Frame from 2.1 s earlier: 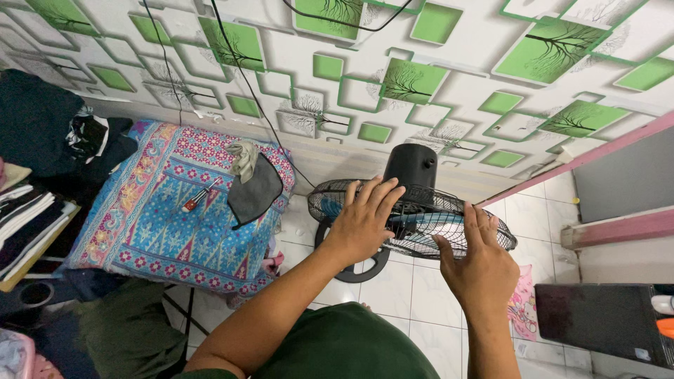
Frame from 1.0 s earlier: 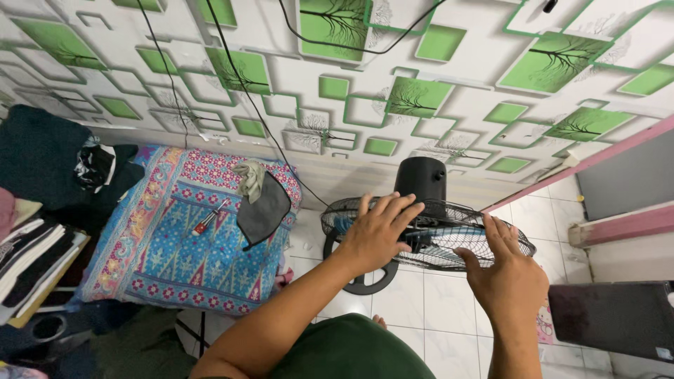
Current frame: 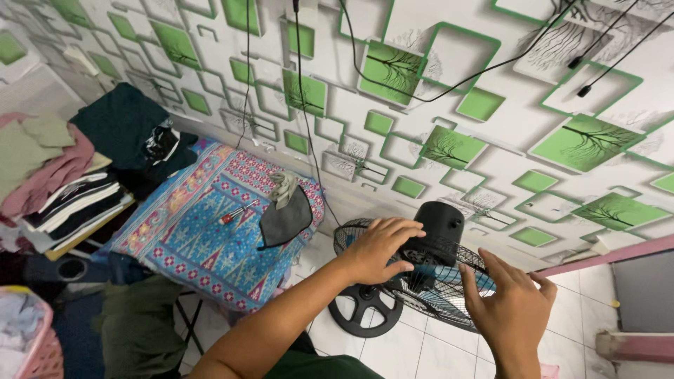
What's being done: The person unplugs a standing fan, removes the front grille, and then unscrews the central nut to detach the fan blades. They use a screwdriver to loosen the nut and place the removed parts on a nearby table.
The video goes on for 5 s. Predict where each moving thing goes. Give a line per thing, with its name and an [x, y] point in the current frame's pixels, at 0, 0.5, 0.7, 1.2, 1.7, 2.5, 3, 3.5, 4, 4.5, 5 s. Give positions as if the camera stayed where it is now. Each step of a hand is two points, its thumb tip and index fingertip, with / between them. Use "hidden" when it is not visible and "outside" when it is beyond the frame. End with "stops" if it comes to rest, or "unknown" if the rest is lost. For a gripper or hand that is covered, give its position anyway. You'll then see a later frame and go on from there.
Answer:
black standing fan with blue blades: [430, 259] [417, 272] stops
round black wire front grille: [427, 293] [409, 295] stops
black fan power plug with cord: [296, 5] [296, 5] [296, 5] [296, 5] [305, 10] [317, 36] [389, 69] [560, 167] [564, 287] [534, 272] [499, 254]
left hand: [410, 270]/[424, 233] [340, 195]/[343, 171] [305, 134]/[308, 117] [284, 40]/[288, 1] [292, 43]/outside [302, 68]/[295, 47] [327, 167]/[327, 175] [359, 179]/[361, 180] [437, 214]/[441, 215] [442, 230]/[460, 229] [447, 218]/[449, 212]
right hand: [464, 267]/[483, 251] [377, 216]/[380, 196] [338, 162]/[342, 150] [313, 55]/[324, 49] [305, 26]/[309, 27] [317, 66]/[322, 67] [383, 94]/[384, 89] [544, 182]/[545, 175] [549, 289]/[555, 291] [519, 275]/[508, 269] [522, 260]/[504, 251]

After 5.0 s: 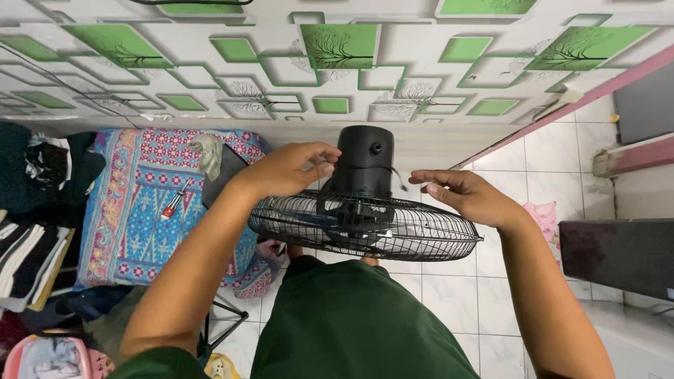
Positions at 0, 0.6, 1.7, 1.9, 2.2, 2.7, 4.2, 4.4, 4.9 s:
black standing fan with blue blades: [361, 204] [361, 203] [362, 188] [364, 184] [361, 178] [364, 180] [358, 170] stops
round black wire front grille: [361, 240] [358, 237] [360, 221] [364, 217] [360, 215] [362, 217] [343, 203] stops
left hand: [328, 170]/[336, 155] [348, 274]/[338, 195] [333, 252]/[333, 194] [336, 253]/[335, 194] [341, 253]/[340, 195] [349, 256]/[350, 197] [400, 256]/[398, 204] [405, 257]/[400, 205] [407, 258]/[402, 205]
right hand: [427, 187]/[412, 177] [404, 237]/[405, 220] [357, 233]/[377, 224] [365, 231]/[383, 222] [369, 230]/[388, 219] [373, 230]/[389, 206] [461, 229]/[465, 212] [458, 235]/[467, 219] [456, 237]/[470, 225]

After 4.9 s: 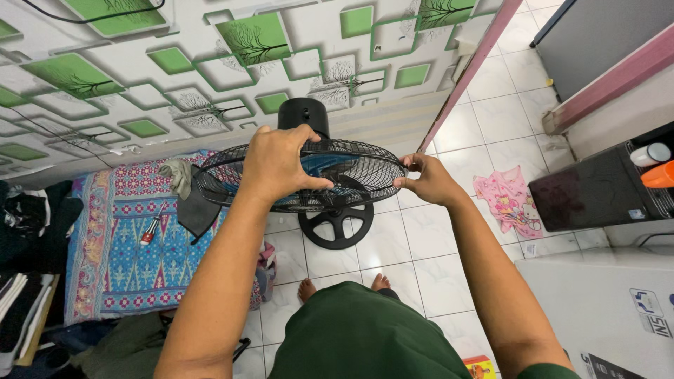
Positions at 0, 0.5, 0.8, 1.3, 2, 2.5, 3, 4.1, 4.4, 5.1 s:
black standing fan with blue blades: [310, 160] [306, 160] [299, 159] [296, 158] [304, 163] [304, 166] [308, 164] [251, 181] [245, 179] [249, 169]
round black wire front grille: [302, 192] [300, 190] [300, 189] [295, 191] [306, 194] [310, 196] [315, 196] [266, 214] [254, 212] [258, 198]
left hand: [330, 189]/[313, 142] [329, 188]/[312, 143] [331, 184]/[312, 138] [293, 195]/[280, 135] [297, 194]/[283, 144] [297, 198]/[281, 146] [298, 201]/[282, 150] [303, 202]/[280, 151] [271, 198]/[248, 149] [214, 202]/[199, 189]
right hand: [393, 183]/[403, 171] [404, 174]/[408, 163] [385, 189]/[397, 156] [378, 193]/[403, 155] [389, 189]/[380, 188] [386, 181]/[382, 187] [384, 179]/[373, 183] [306, 203]/[299, 140] [298, 201]/[297, 146] [300, 196]/[306, 143]

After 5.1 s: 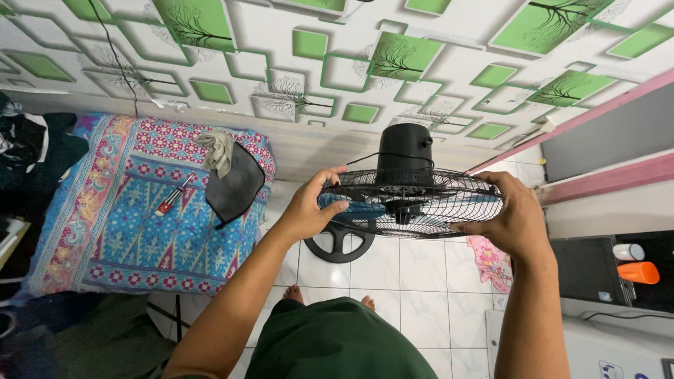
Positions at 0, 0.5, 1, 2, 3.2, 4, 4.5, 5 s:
left hand: [347, 206]/[336, 189] [347, 208]/[336, 192] [344, 208]/[331, 191] [298, 194]/[308, 191] [301, 191]/[314, 191] [286, 192]/[299, 193] [292, 180]/[294, 171] [292, 189]/[298, 188]
right hand: [455, 227]/[481, 179] [457, 225]/[480, 178] [452, 226]/[478, 181] [447, 226]/[475, 177] [448, 226]/[474, 181] [440, 231]/[533, 201] [492, 231]/[534, 208] [486, 242]/[530, 224]

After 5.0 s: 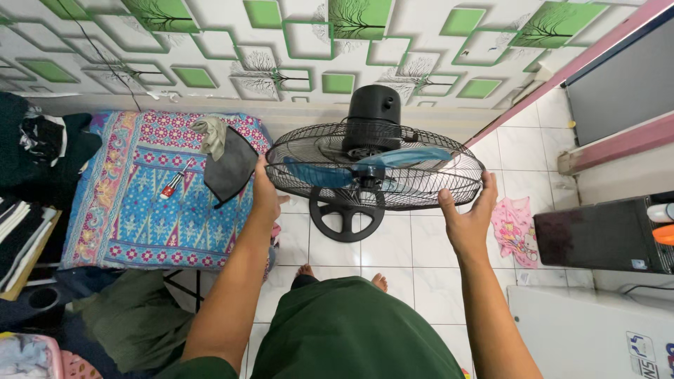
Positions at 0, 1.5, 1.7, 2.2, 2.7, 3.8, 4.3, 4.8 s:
round black wire front grille: [373, 183] [367, 219] [367, 201] [382, 185] [379, 197] [312, 262] [298, 278] [253, 274]
left hand: [261, 158]/[274, 159] [254, 187]/[288, 189] [246, 174]/[272, 180] [269, 153]/[270, 151] [263, 167]/[268, 173] [219, 242]/[224, 235] [210, 289]/[200, 271] [170, 314]/[162, 297]
right hand: [440, 192]/[487, 171] [484, 211]/[473, 201] [484, 191]/[469, 189] [509, 190]/[485, 195] [506, 206]/[479, 208] [411, 272]/[419, 257] [385, 291]/[398, 263] [344, 284]/[350, 246]

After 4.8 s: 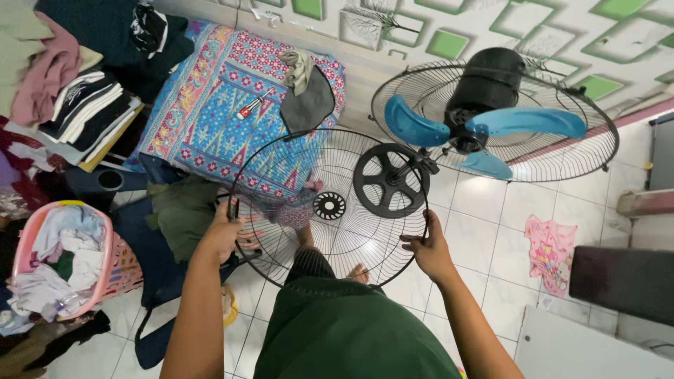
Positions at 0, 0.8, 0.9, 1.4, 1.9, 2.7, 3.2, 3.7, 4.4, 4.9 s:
round black wire front grille: [329, 206] [220, 97] [211, 94] [200, 82] [219, 80] [236, 100] [234, 113] [243, 97] [236, 109] [236, 109]
red-handled screwdriver: [252, 106] [252, 106] [252, 106] [252, 106] [273, 111] [303, 146] [313, 132] [319, 139] [308, 187] [288, 175]
left hand: [243, 219]/[237, 202] [146, 146]/[161, 147] [139, 146]/[154, 145] [142, 145]/[156, 144] [161, 142]/[178, 144] [184, 156]/[195, 157] [197, 168]/[195, 173] [263, 161]/[251, 162] [310, 179]/[306, 181] [288, 187]/[278, 170]
right hand: [415, 241]/[429, 209] [324, 107]/[324, 107] [318, 111]/[318, 109] [280, 130]/[269, 107] [259, 123]/[265, 120] [296, 150]/[298, 144] [302, 139]/[307, 134] [308, 147]/[315, 142] [307, 193]/[314, 171] [349, 230]/[351, 219]

